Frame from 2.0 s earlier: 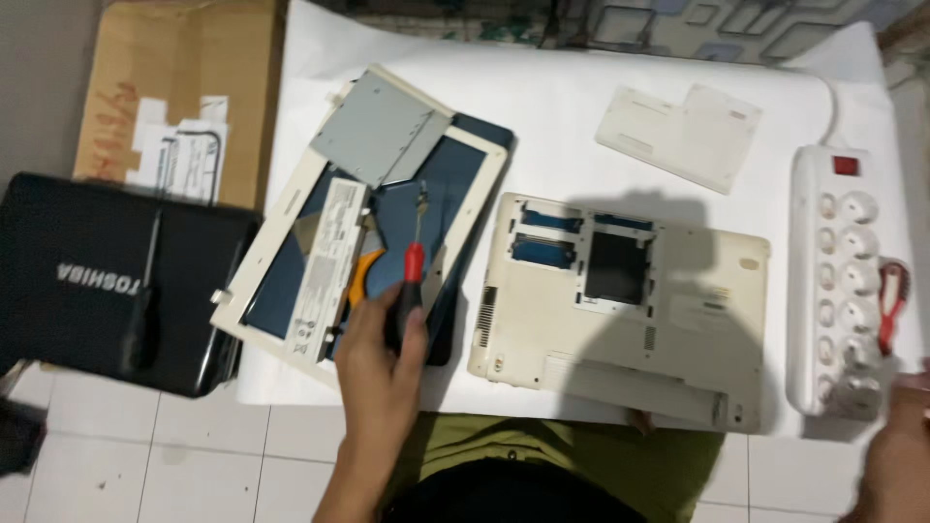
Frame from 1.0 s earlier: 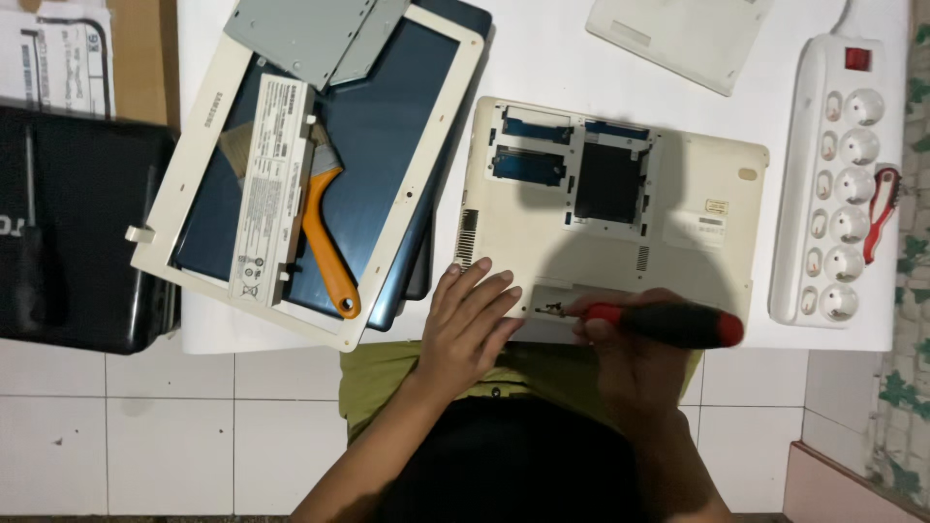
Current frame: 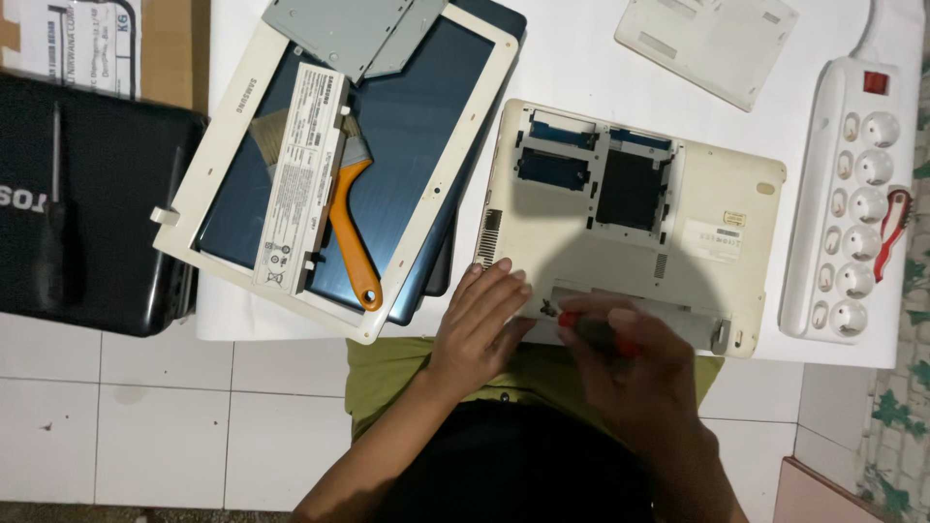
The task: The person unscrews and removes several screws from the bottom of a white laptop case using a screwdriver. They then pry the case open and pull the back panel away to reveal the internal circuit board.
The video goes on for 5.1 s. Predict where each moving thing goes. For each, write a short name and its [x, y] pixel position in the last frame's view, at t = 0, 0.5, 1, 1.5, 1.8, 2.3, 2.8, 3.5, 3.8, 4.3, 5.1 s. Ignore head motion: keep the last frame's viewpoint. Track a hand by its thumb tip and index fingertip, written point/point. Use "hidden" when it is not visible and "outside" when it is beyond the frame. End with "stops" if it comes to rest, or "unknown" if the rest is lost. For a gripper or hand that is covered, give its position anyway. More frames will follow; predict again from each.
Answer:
red and black screwdriver: [589, 327] [591, 318] [580, 307] [573, 312] [564, 318] [609, 347] [628, 348] [593, 358] [580, 361] [607, 375] [601, 327]
left hand: [526, 316]/[528, 292] [499, 312]/[509, 290] [481, 312]/[486, 285] [470, 312]/[478, 286] [538, 325]/[530, 288] [555, 330]/[558, 299] [537, 328]/[541, 308] [543, 323]/[538, 290] [541, 317]/[534, 296] [572, 367]/[545, 307] [542, 317]/[540, 295]
right hand: [568, 338]/[616, 316] [600, 336]/[608, 310] [593, 312]/[607, 306] [608, 341]/[583, 307] [581, 323]/[560, 313] [594, 334]/[577, 312] [605, 406]/[600, 338] [594, 339]/[584, 352] [537, 378]/[553, 369] [609, 449]/[575, 403] [641, 309]/[584, 318]

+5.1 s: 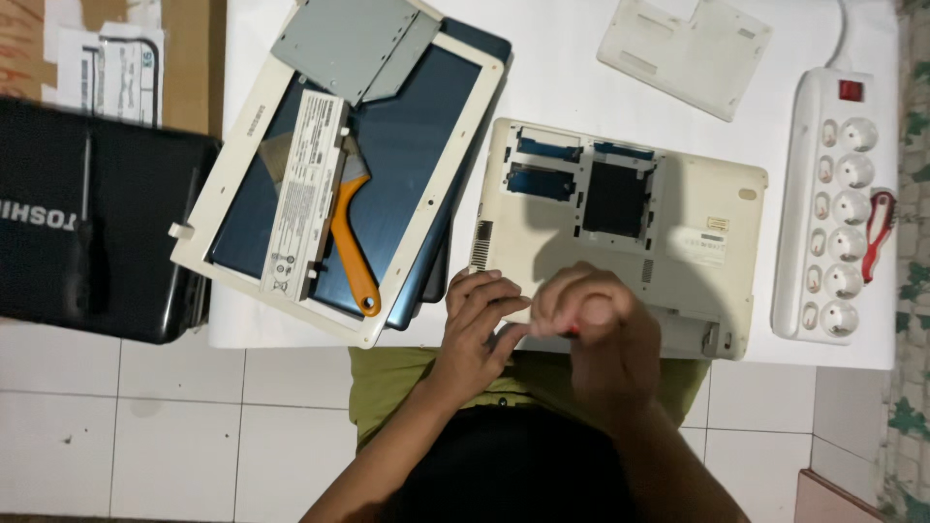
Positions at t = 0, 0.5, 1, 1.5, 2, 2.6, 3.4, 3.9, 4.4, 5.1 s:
red and black screwdriver: [573, 328] [561, 342] [548, 357] [546, 351] [576, 327] [554, 330] hidden hidden hidden hidden
left hand: [531, 324]/[528, 303] [531, 321]/[527, 304] [532, 324]/[534, 307] [529, 320]/[528, 317] [533, 323]/[536, 312] [536, 326]/[537, 306] [522, 328]/[516, 291] [501, 332]/[488, 298] stops
right hand: [608, 310]/[558, 320] [560, 322]/[543, 367] [591, 336]/[533, 369] [539, 378]/[524, 330] [552, 347]/[584, 318] [578, 370]/[538, 303] [540, 337]/[517, 311] [534, 349]/[561, 294] [542, 359]/[528, 318] [538, 397]/[563, 314]

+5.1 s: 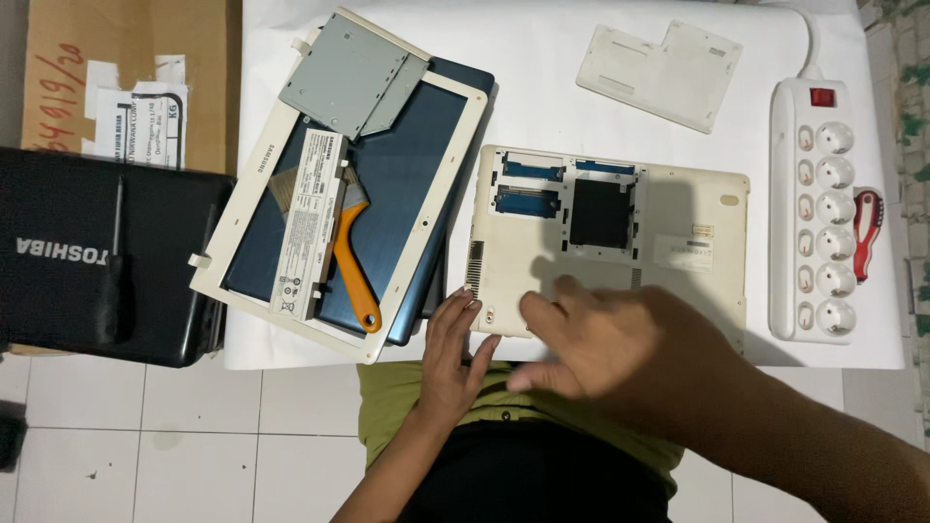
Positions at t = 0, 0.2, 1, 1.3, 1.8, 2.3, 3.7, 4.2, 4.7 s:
red and black screwdriver: hidden hidden [569, 306] [565, 308] [559, 312] [552, 324] [575, 326] [551, 333] [546, 333]
left hand: [495, 336]/[478, 306] [494, 335]/[478, 306] [495, 336]/[477, 306] [494, 336]/[477, 306] [495, 335]/[479, 306] [496, 336]/[480, 306] [517, 336]/[517, 319] stops
right hand: [517, 388]/[543, 312] [536, 329]/[503, 324] [525, 333]/[561, 316] [539, 334]/[553, 297] [544, 359]/[531, 309] [563, 322]/[535, 297] [581, 341]/[570, 320] [545, 326]/[570, 332] [545, 359]/[537, 322]

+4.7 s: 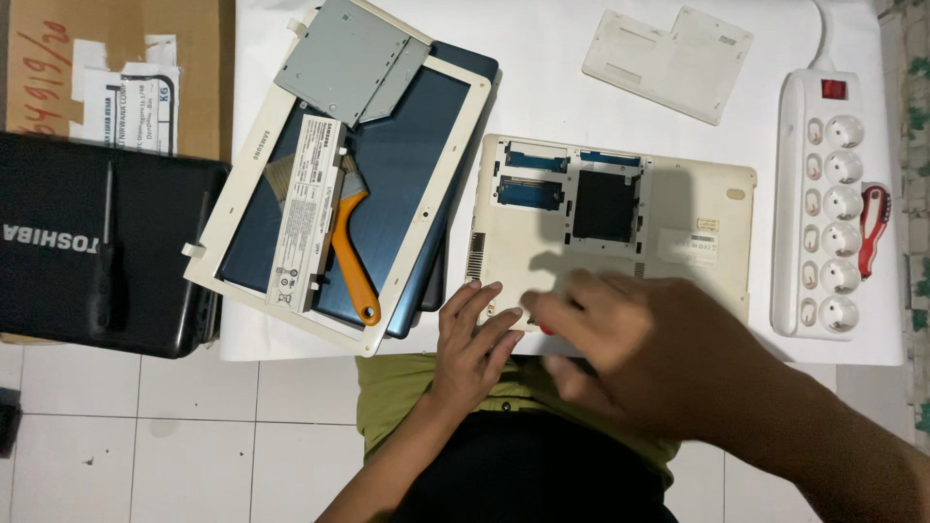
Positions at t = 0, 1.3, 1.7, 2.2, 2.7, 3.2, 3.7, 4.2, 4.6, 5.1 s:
red and black screwdriver: [551, 330] hidden [579, 320] [612, 326] [683, 348] [647, 343] [639, 355] [645, 355] [650, 355] [884, 378]
left hand: [519, 331]/[519, 314] [523, 321]/[532, 314] [532, 327]/[529, 303] [531, 338]/[525, 310] [524, 355]/[524, 351] [512, 339]/[516, 343] [541, 348]/[541, 338] [552, 345]/[554, 337] [538, 325]/[560, 321] [582, 337]/[589, 326]
right hand: [550, 357]/[542, 319] [552, 362]/[559, 326] [584, 344]/[588, 318] [640, 344]/[646, 310] [753, 366]/[779, 331] [698, 353]/[700, 337] [710, 354]/[707, 349] [718, 362]/[726, 350] [721, 361]/[727, 348] outside

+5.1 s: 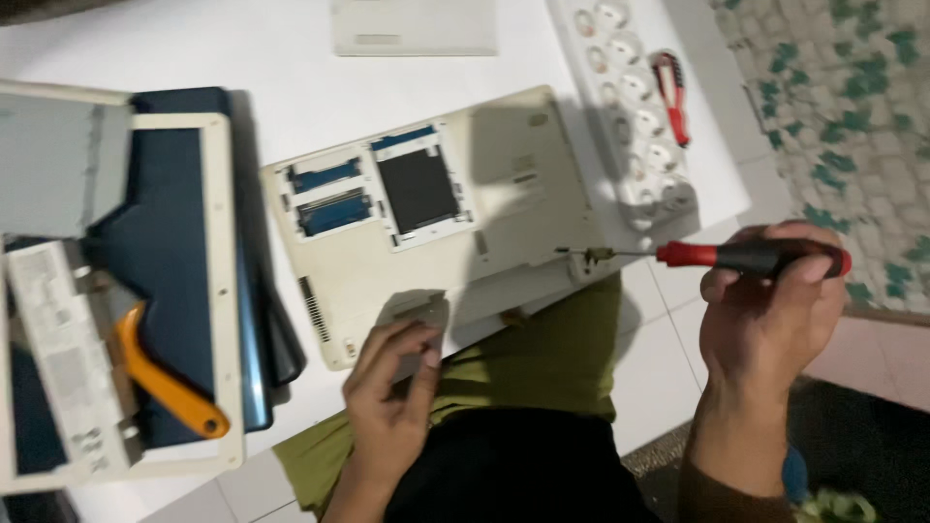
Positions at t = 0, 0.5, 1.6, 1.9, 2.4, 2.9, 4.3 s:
red and black screwdriver: [705, 256] [720, 274] [655, 284] [633, 277] [639, 289] [646, 287] [636, 283]
left hand: [430, 350]/[435, 332] [550, 320]/[576, 294] [542, 317]/[579, 290] [530, 329]/[576, 288] [539, 316]/[576, 290] [534, 326]/[571, 291] [605, 306]/[613, 244]
right hand: [817, 262]/[772, 238] [763, 267]/[763, 252] [637, 297]/[661, 266] [621, 306]/[652, 291] [636, 315]/[660, 290] [659, 312]/[660, 281] [640, 300]/[651, 287]

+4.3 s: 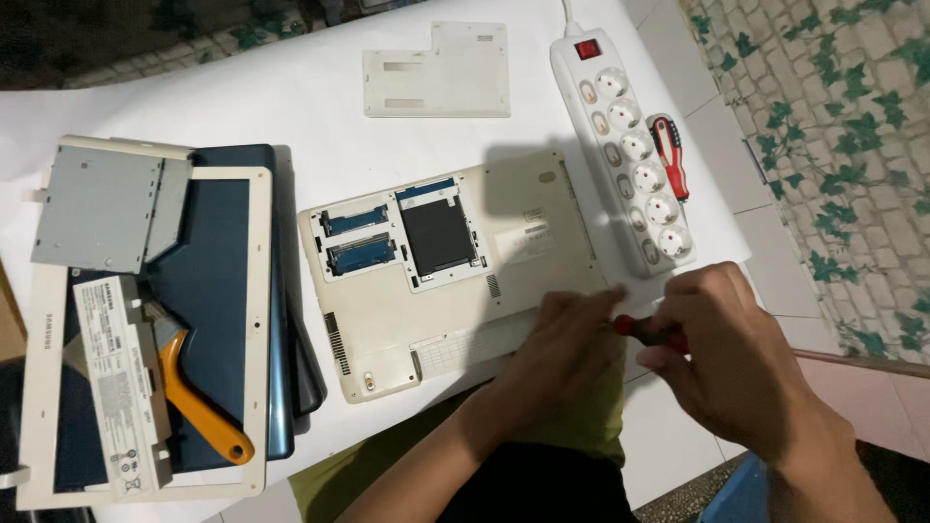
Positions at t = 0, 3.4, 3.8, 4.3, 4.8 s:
red and black screwdriver: [639, 330] [679, 296] [663, 324] [655, 319] [654, 320]
white laptop battery: [121, 385] [121, 385] [128, 353] [344, 177] [434, 131]
left hand: [610, 351]/[618, 293] [396, 345]/[386, 321] [179, 390]/[111, 392] [337, 232]/[305, 174] [401, 156]/[410, 99]
right hand: [644, 347]/[654, 334] [719, 302]/[727, 265] [694, 319]/[698, 306] [669, 320]/[696, 286] [677, 344]/[667, 311]

